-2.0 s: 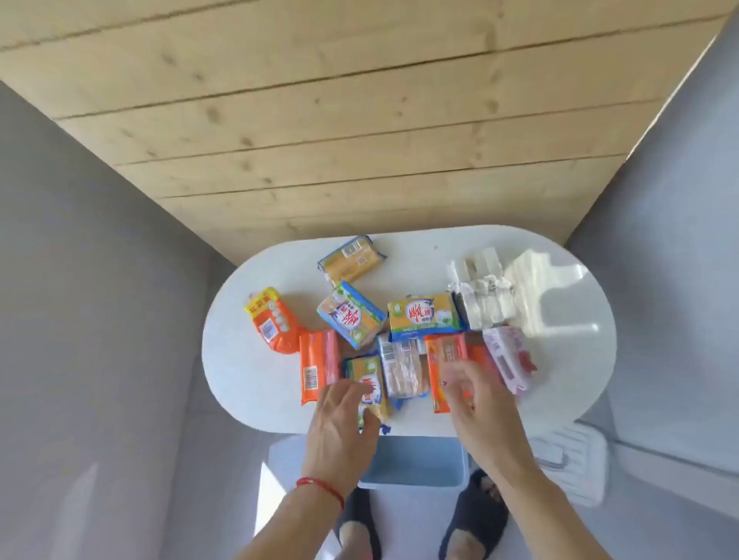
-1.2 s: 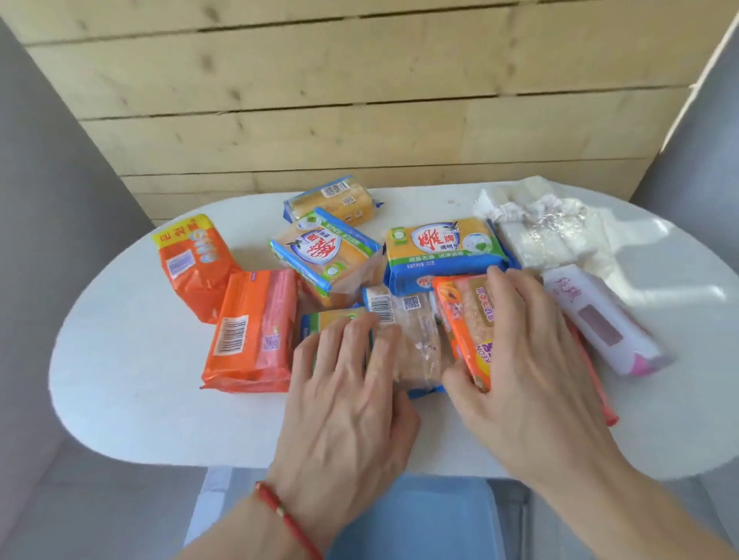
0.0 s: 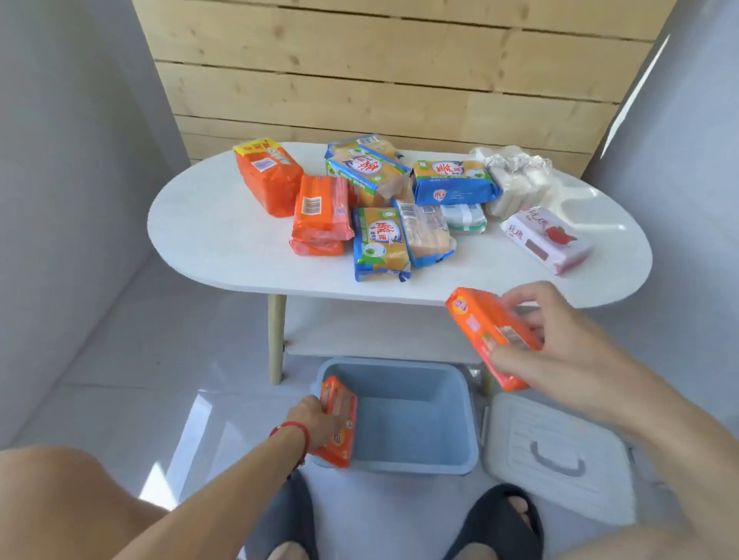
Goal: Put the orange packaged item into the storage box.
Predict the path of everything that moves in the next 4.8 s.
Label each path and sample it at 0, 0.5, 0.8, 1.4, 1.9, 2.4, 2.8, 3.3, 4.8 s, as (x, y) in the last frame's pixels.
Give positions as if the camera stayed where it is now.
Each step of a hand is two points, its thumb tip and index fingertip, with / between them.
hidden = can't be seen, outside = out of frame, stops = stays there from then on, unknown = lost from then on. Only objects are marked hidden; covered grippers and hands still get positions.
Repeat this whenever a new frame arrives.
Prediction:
orange soap bar: (338, 420) (353, 437) (343, 452) stops
orange soap bar: (494, 336) (384, 428) (379, 452) (368, 453) stops
orange soap bar: (322, 209) (322, 209) (322, 209) (322, 209) (322, 209) (325, 195) (325, 198) (372, 284) (404, 452)
left hand: (341, 418)/(323, 416) (361, 440)/(338, 411) (336, 404)/(342, 397) (322, 396)/(318, 396) (322, 398)/(318, 382) (344, 237)/(352, 209) (351, 219)/(324, 201) (401, 323)/(366, 281) (342, 343)/(344, 335)
right hand: (487, 362)/(494, 304) (373, 437)/(391, 417) (370, 432)/(376, 404) (379, 462)/(366, 413) (360, 415)/(349, 414) (518, 246)/(522, 224) (489, 253)/(495, 226) (388, 270)/(387, 287) (357, 354)/(359, 364)

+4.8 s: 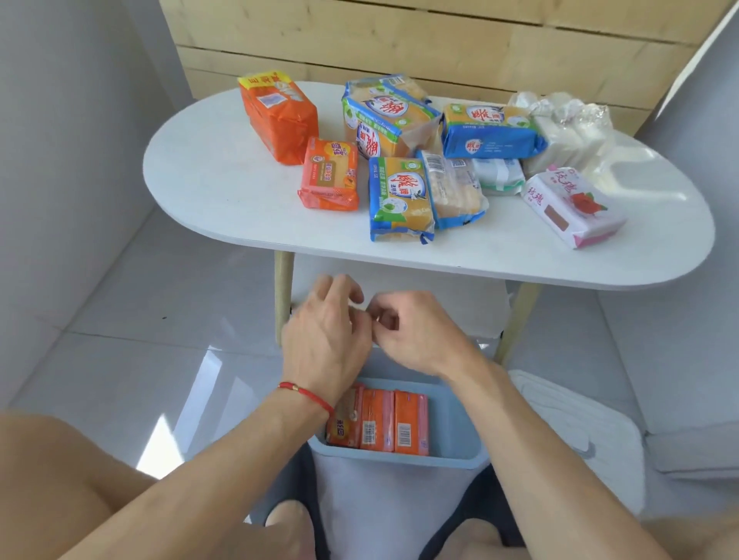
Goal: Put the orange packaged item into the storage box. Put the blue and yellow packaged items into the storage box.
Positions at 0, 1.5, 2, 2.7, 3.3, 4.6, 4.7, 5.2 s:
blue and yellow soap bar: (401, 197) (380, 383) (360, 379) (365, 376) (371, 375) stops
blue and yellow soap bar: (491, 130) (491, 130) (491, 130) (491, 130) (491, 130) (494, 248) (477, 326) (421, 374)
left hand: (352, 307)/(355, 298) (330, 379)/(313, 359) (326, 393)/(308, 360) (324, 390)/(306, 357) (346, 327)/(358, 312) (469, 242)/(465, 254) (450, 321)/(451, 314) (317, 389)/(333, 324)
right hand: (368, 320)/(369, 331) (400, 395)/(397, 375) (386, 399)/(373, 371) (378, 407)/(352, 364) (368, 341)/(354, 348) (471, 294)/(464, 204) (469, 344)/(447, 271) (442, 382)/(428, 362)

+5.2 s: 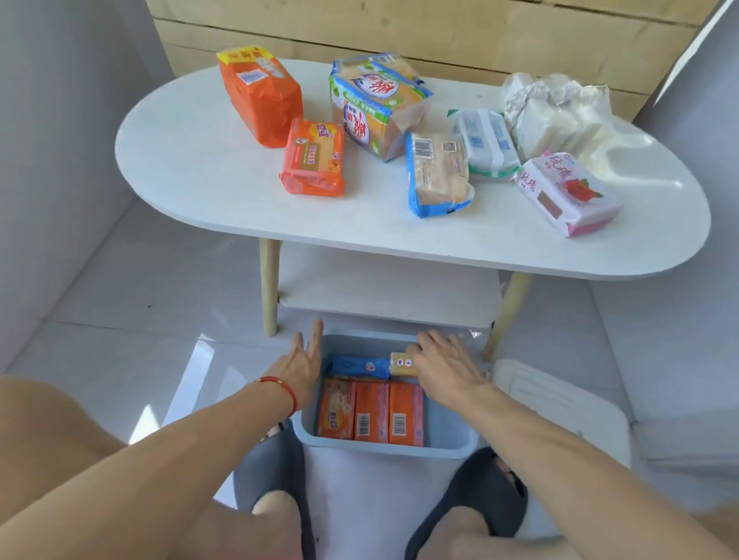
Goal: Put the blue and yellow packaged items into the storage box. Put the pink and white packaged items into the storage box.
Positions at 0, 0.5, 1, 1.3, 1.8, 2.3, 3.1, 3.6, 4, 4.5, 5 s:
beige soap bar in clear and blue wrapper: (439, 173) (439, 173) (439, 173) (439, 173) (439, 173) (439, 173) (411, 191) (369, 367) (357, 398) (340, 407) (340, 407)
pink and white rose soap pack: (567, 193) (567, 193) (567, 193) (567, 193) (567, 193) (567, 193) (522, 213) (450, 349) (399, 399) (379, 410) (377, 398)
left hand: (304, 380)/(321, 314) (312, 390)/(318, 321) (310, 391)/(318, 322) (311, 389)/(319, 322) (315, 391)/(321, 323) (385, 265)/(401, 257) (407, 218)/(401, 179) (381, 386)/(369, 331) (367, 395)/(357, 384) (317, 364)/(319, 348) (313, 409)/(297, 388)
right hand: (431, 373)/(418, 352) (421, 406)/(412, 377) (409, 419)/(409, 376) (394, 413)/(409, 368) (411, 411)/(403, 365) (411, 288)/(396, 297) (510, 235)/(546, 187) (432, 348)/(425, 318) (378, 403)/(398, 372) (375, 416)/(392, 378) (350, 425)/(390, 382)

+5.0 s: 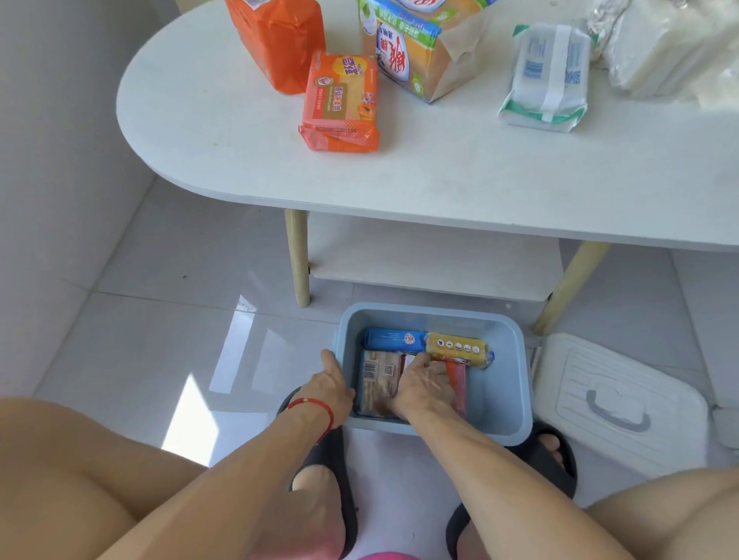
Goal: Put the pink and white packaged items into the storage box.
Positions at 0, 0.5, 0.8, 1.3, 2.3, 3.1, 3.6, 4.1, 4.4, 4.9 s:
orange soap bar: (341, 102) (341, 102) (341, 102) (341, 102) (464, 253) (356, 364) (355, 366) (354, 366) (420, 363) (495, 380)
pink and white rose soap pack: (416, 375) (409, 387) (412, 389) (412, 397) stops
white and green soap pack: (547, 76) (547, 76) (547, 76) (547, 76) (538, 151) (454, 381) (445, 383) (447, 393) (449, 400) (449, 400)
left hand: (348, 387)/(331, 364) (349, 389)/(335, 366) (350, 386)/(333, 370) (401, 156)/(398, 151) (513, 262)/(456, 182) (375, 373)/(353, 299) (376, 373)/(342, 325) (377, 373)/(344, 330) (445, 372)/(404, 313) (360, 367)/(367, 317)
right hand: (388, 402)/(429, 357) (420, 400)/(410, 355) (431, 390)/(412, 347) (463, 242)/(456, 258) (523, 198)/(566, 107) (439, 405)/(466, 352) (429, 407)/(455, 352) (465, 397)/(468, 370) (434, 353)/(416, 366) (491, 360)/(503, 360)

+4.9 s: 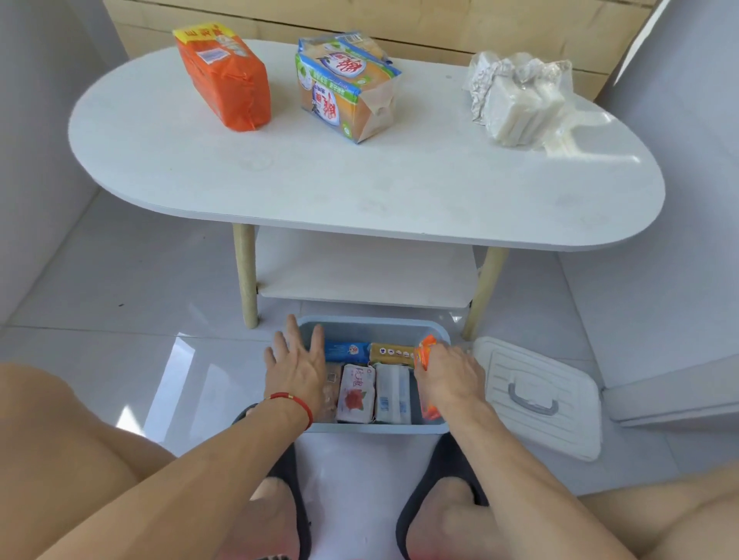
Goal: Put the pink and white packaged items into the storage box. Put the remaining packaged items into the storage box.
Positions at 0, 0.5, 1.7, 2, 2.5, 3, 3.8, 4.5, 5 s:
orange soap bar: (428, 375) (417, 372) (419, 385) (418, 385) (424, 383) (419, 399) stops
orange Tide soap pack: (224, 76) (224, 76) (224, 76) (224, 76) (224, 76) (224, 76) (232, 66) (317, 204) (326, 365)
blue and yellow soap double pack: (348, 89) (348, 89) (348, 89) (348, 89) (348, 89) (348, 89) (342, 99) (409, 200) (428, 347)
left hand: (308, 374)/(313, 327) (292, 392)/(300, 330) (299, 396)/(304, 331) (309, 382)/(302, 336) (300, 394)/(304, 332) (349, 312)/(347, 294) (273, 80)/(254, 90) (350, 210)/(296, 124) (339, 357)/(326, 302)
right hand: (424, 357)/(434, 357) (411, 386)/(415, 381) (405, 412)/(407, 392) (399, 422)/(401, 408) (391, 406)/(412, 385) (379, 326)/(376, 333) (338, 103)/(354, 78) (393, 221)/(425, 176) (422, 356)/(437, 326)

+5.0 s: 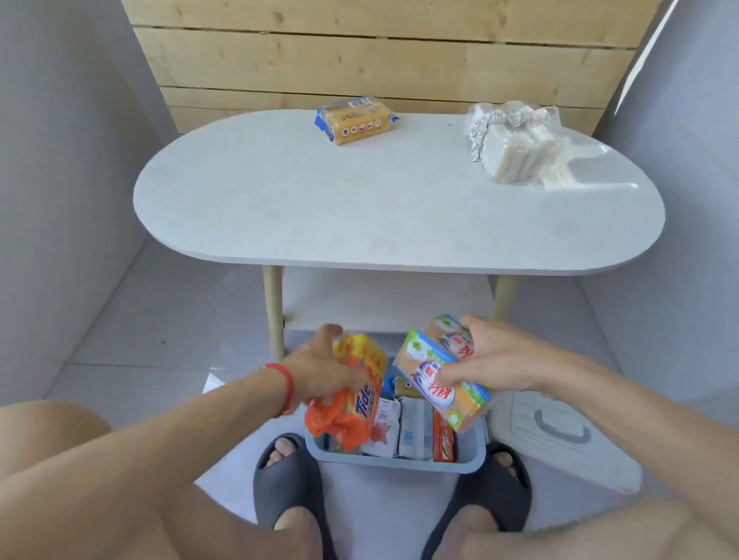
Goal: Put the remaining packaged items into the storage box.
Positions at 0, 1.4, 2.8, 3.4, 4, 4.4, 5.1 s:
orange Tide soap pack: (348, 391) (341, 423) stops
blue and yellow soap double pack: (442, 372) (378, 417) (378, 425) stops
yellow soap bar with blue ends: (356, 120) (356, 120) (356, 120) (368, 156) (404, 279) (379, 373) (365, 370)
left hand: (359, 383)/(347, 333) (344, 437)/(346, 376) (322, 190)/(317, 180) (325, 194)/(317, 171) (395, 273)/(358, 278) (365, 378)/(367, 349) (341, 403)/(358, 367)
right hand: (435, 380)/(450, 352) (358, 420)/(385, 381) (344, 158)/(372, 121) (351, 159)/(377, 152) (404, 322)/(393, 240) (386, 379)/(388, 370) (383, 409)/(368, 369)

